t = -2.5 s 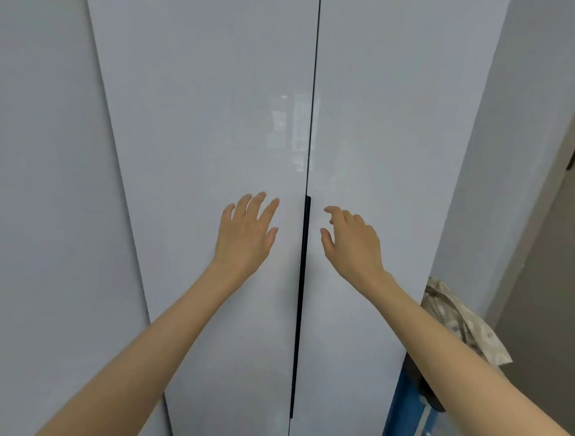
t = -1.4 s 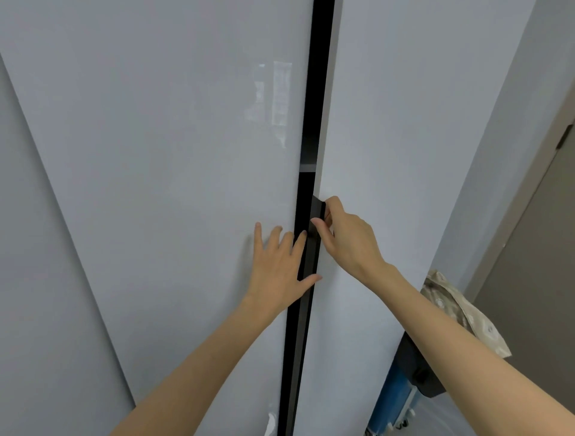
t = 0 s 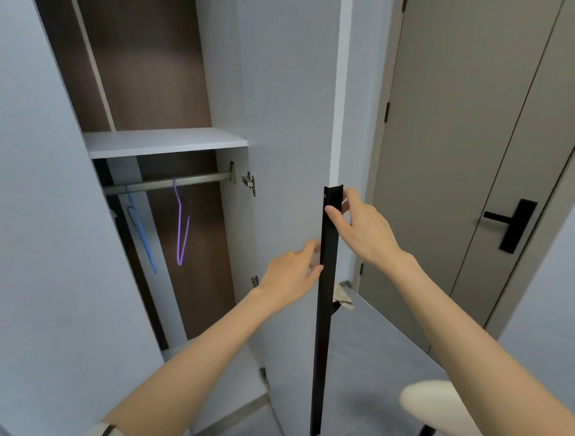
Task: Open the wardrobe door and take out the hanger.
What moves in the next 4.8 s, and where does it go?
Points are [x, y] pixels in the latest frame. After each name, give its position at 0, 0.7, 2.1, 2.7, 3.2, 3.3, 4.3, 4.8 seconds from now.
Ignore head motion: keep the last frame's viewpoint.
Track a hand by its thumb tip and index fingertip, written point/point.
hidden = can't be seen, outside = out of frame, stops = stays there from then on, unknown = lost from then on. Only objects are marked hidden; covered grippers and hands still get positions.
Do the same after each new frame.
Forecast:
white wardrobe door with long black handle: [292, 216] [250, 250] stops
plain white wardrobe door: [58, 243] [58, 243] outside outside outside outside outside outside
left hand: [320, 260]/[318, 245] [133, 260]/[101, 230] [102, 283]/[21, 255] outside outside outside outside [53, 243]/[49, 232]
right hand: [330, 206]/[338, 203] [195, 233]/[197, 226] [62, 234]/[73, 227] outside outside outside [74, 267]/[77, 260] [92, 232]/[100, 219]

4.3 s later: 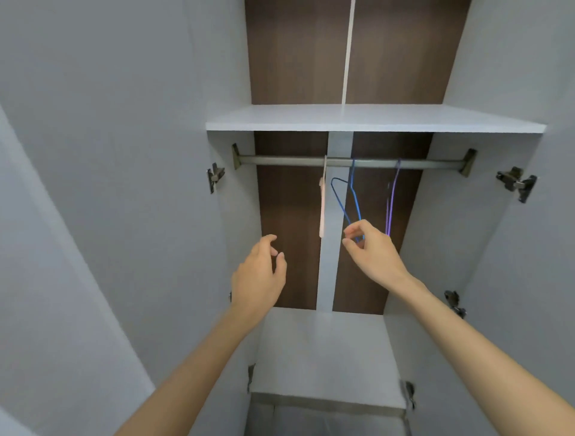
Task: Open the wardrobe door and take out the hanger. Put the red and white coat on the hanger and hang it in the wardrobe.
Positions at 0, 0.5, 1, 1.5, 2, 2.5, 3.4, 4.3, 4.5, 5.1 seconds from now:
pale pink plastic hanger: [323, 200] [323, 200] [336, 188] [337, 202] [333, 296] outside hidden outside outside hidden
left hand: [278, 252]/[273, 235] [300, 203]/[297, 192] [308, 196]/[307, 179] [325, 200]/[325, 183] [322, 278]/[326, 280] [399, 425]/[401, 429] outside outside outside unknown
right hand: [342, 237]/[344, 231] [323, 200]/[329, 189] [337, 193]/[334, 183] [352, 195]/[347, 193] [359, 294]/[353, 293] outside unknown

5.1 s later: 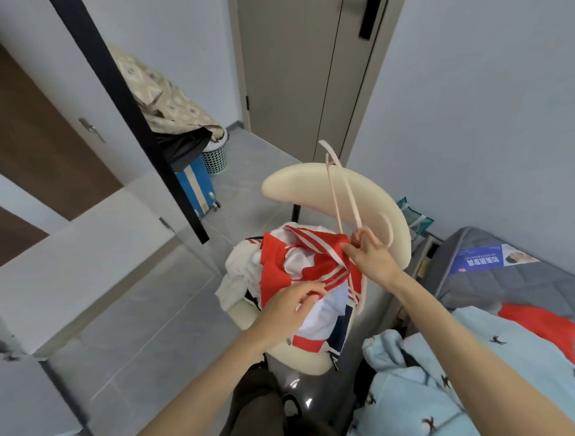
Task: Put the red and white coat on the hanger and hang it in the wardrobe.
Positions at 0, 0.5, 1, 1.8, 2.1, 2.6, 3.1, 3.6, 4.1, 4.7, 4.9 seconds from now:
pale pink plastic hanger: [353, 225] [379, 127] outside [154, 176] [171, 103] outside [308, 127] [280, 162] [247, 264] [169, 159] [146, 96]
red and white zip coat: [310, 279] [343, 354] outside outside outside outside [160, 390] [93, 407] [65, 359] outside hidden
left hand: [316, 295]/[326, 291] [301, 291]/[306, 223] [160, 304]/[183, 290] [79, 140]/[97, 152] [61, 120]/[70, 130] [155, 262]/[159, 216] [100, 225]/[105, 224] [48, 158]/[62, 148] [89, 171]/[108, 170] [34, 121]/[61, 76] outside
right hand: [341, 240]/[351, 244] [348, 150]/[382, 164] outside/[237, 25] [57, 271]/[159, 205] [153, 168]/[172, 171] [99, 23]/[96, 58] [303, 140]/[317, 149] [258, 129]/[290, 168] [245, 214]/[247, 253] [171, 103]/[140, 148] [156, 49]/[135, 123]

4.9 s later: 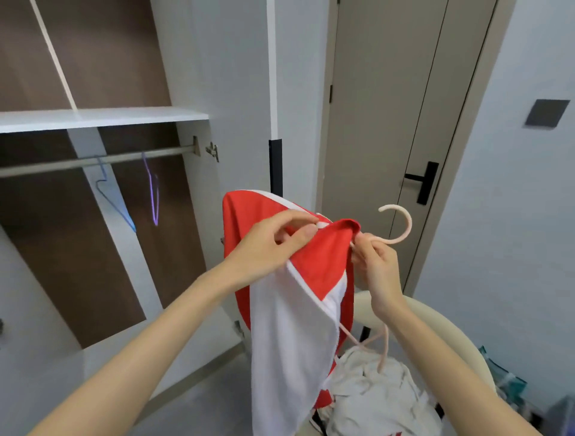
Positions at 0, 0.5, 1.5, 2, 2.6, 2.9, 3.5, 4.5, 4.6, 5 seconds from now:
pale pink plastic hanger: [353, 247] [330, 247] [228, 232] [205, 266] [250, 261] [270, 262] [282, 267] [384, 315] [382, 308] [378, 320]
red and white zip coat: [287, 310] [272, 330] [187, 328] [217, 355] [253, 350] [265, 344] [266, 373] [369, 389] [374, 375] [372, 373]
left hand: [316, 228]/[321, 218] [278, 225]/[278, 226] [164, 218]/[182, 218] [143, 261]/[164, 253] [199, 276]/[209, 263] [216, 276]/[228, 262] [235, 273]/[248, 258] [345, 321]/[356, 310] [344, 321]/[352, 313] [351, 325]/[355, 325]
right hand: [355, 231]/[354, 257] [342, 225]/[333, 237] [264, 328]/[263, 334] [317, 260]/[309, 265] [310, 270]/[288, 260] [333, 269]/[336, 259] [309, 274]/[313, 276] [430, 293]/[415, 305] [432, 296]/[419, 307] [407, 314]/[398, 317]

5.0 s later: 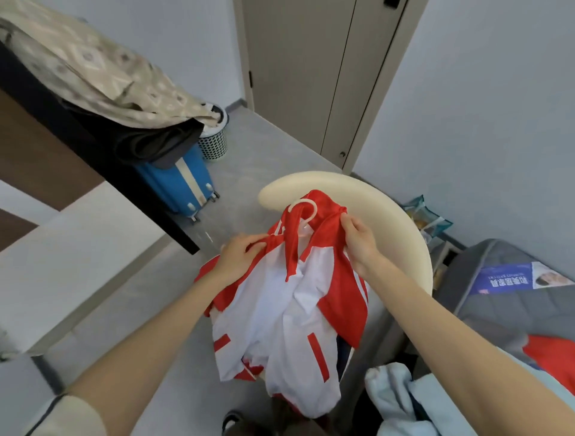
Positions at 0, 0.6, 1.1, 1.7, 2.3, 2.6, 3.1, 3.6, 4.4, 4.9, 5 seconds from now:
pale pink plastic hanger: [301, 227] [293, 241] [288, 230] stops
red and white zip coat: [287, 301] [289, 299] [283, 300] [284, 299] [277, 312] [283, 306] [277, 306] [277, 301] [275, 303] [269, 314] [270, 311]
left hand: [263, 240]/[270, 235] [270, 256]/[271, 234] [267, 325]/[263, 302] [257, 336]/[253, 337] [269, 287]/[267, 288] [274, 294]/[270, 288] [264, 305]/[261, 309] [255, 283]/[254, 292] [248, 289]/[253, 295] [236, 340]/[244, 367] [240, 345]/[259, 369]
right hand: [342, 216]/[330, 219] [323, 252]/[319, 245] [281, 342]/[286, 323] [279, 344]/[286, 345] [307, 324]/[306, 329] [308, 319]/[310, 309] [298, 315]/[298, 311] [274, 325]/[274, 314] [253, 331]/[256, 333] [261, 311]/[262, 313] [266, 308]/[265, 312]

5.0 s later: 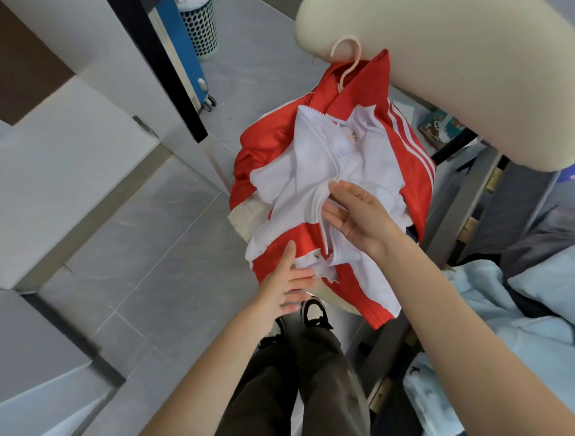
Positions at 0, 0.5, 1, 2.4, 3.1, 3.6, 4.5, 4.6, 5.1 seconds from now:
red and white zip coat: [334, 189] [341, 194] [338, 192] [330, 199] [338, 202] [335, 202] stops
left hand: [292, 241]/[319, 272] [305, 236]/[302, 231] [307, 232]/[293, 225] [294, 253]/[285, 243] [318, 271]/[316, 264] [323, 276]/[319, 271] [323, 279]/[308, 285] [318, 282]/[309, 291] [309, 295]/[303, 299]
right hand: [330, 183]/[330, 187] [347, 231]/[341, 227] [366, 252]/[365, 260] [321, 283]/[313, 280] [325, 299]/[326, 323] [326, 293]/[319, 298] [329, 287]/[331, 298] [327, 291]/[323, 303] [317, 305]/[322, 300]

